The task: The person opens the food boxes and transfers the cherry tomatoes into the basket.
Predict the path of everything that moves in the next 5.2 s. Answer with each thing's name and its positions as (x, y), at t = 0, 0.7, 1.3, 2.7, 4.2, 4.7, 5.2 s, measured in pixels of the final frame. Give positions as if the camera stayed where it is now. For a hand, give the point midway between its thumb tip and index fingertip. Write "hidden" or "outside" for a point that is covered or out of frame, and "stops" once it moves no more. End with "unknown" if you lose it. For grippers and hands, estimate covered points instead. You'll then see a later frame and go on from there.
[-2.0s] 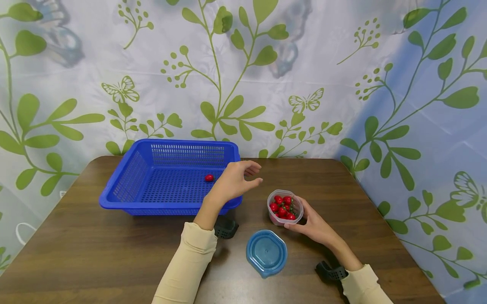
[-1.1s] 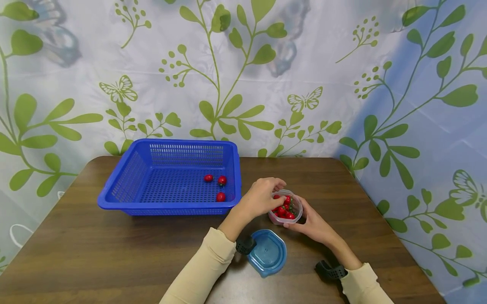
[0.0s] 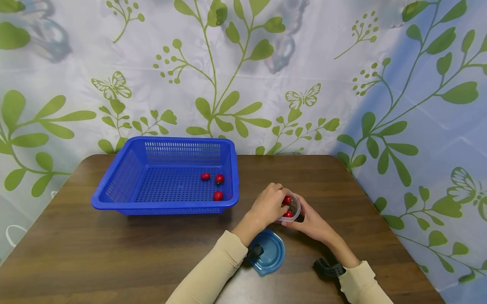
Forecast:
red cherry tomato: (287, 199) (287, 194) (279, 182) (233, 156) (215, 188) stops
left hand: (292, 202) (292, 197) (284, 185) (238, 159) (213, 156) (230, 159) (244, 162)

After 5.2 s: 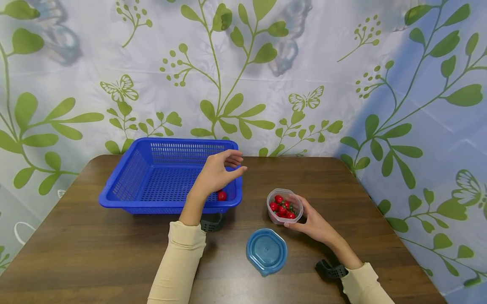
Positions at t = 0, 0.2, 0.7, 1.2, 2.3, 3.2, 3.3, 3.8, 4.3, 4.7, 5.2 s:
red cherry tomato: (282, 210) (282, 210) (282, 210) (282, 210) hidden hidden hidden (290, 201) (284, 190) (275, 182) (257, 170)
left hand: (248, 163) (253, 165) (275, 180) (289, 195) (295, 213) (297, 214) (298, 214) (296, 202) (289, 193) (280, 184) (261, 172)

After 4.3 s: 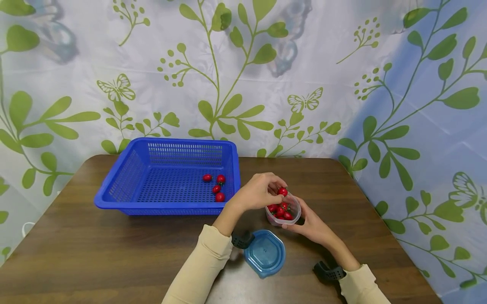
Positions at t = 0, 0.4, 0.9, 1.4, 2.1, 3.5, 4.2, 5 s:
red cherry tomato: (282, 192) (274, 183) (256, 171) (235, 160) (202, 157) (199, 195) stops
left hand: (288, 194) (278, 185) (260, 174) (238, 164) (206, 158) (210, 158) (240, 164) (275, 177)

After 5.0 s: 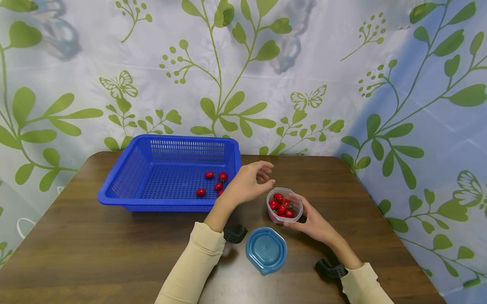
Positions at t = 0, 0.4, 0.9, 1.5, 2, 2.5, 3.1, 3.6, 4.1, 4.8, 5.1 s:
red cherry tomato: (279, 198) (279, 198) (279, 198) hidden hidden hidden (285, 201) (287, 200) (280, 187) (259, 165) (245, 158)
left hand: (277, 176) (288, 187) (290, 195) (291, 201) (292, 204) (294, 206) (294, 203) (296, 201) (289, 188) (265, 166) (251, 160)

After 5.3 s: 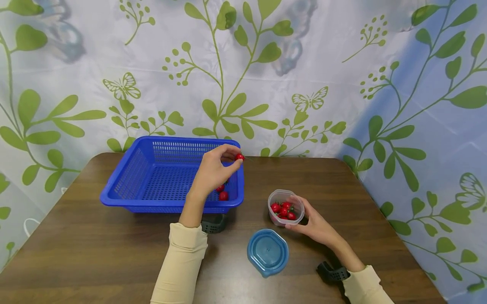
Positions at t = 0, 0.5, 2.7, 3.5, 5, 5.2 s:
red cherry tomato: (239, 157) (223, 152) (210, 192) stops
left hand: (244, 159) (227, 152) (232, 156) (266, 171) (290, 204) (291, 207)

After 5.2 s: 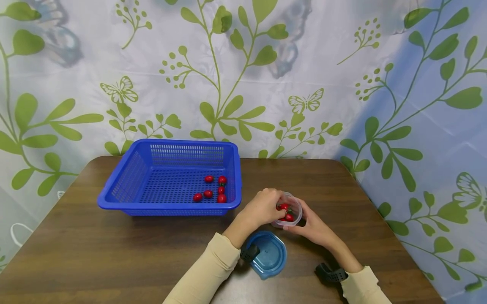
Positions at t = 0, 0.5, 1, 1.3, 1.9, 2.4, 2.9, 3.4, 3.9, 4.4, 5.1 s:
red cherry tomato: hidden hidden hidden hidden hidden hidden (273, 204) (270, 196) (257, 184) (238, 174) (219, 168)
left hand: (289, 208) (288, 212) (286, 212) (287, 212) (288, 207) (287, 205) (285, 197) (281, 188) (266, 176) (245, 165) (223, 159)

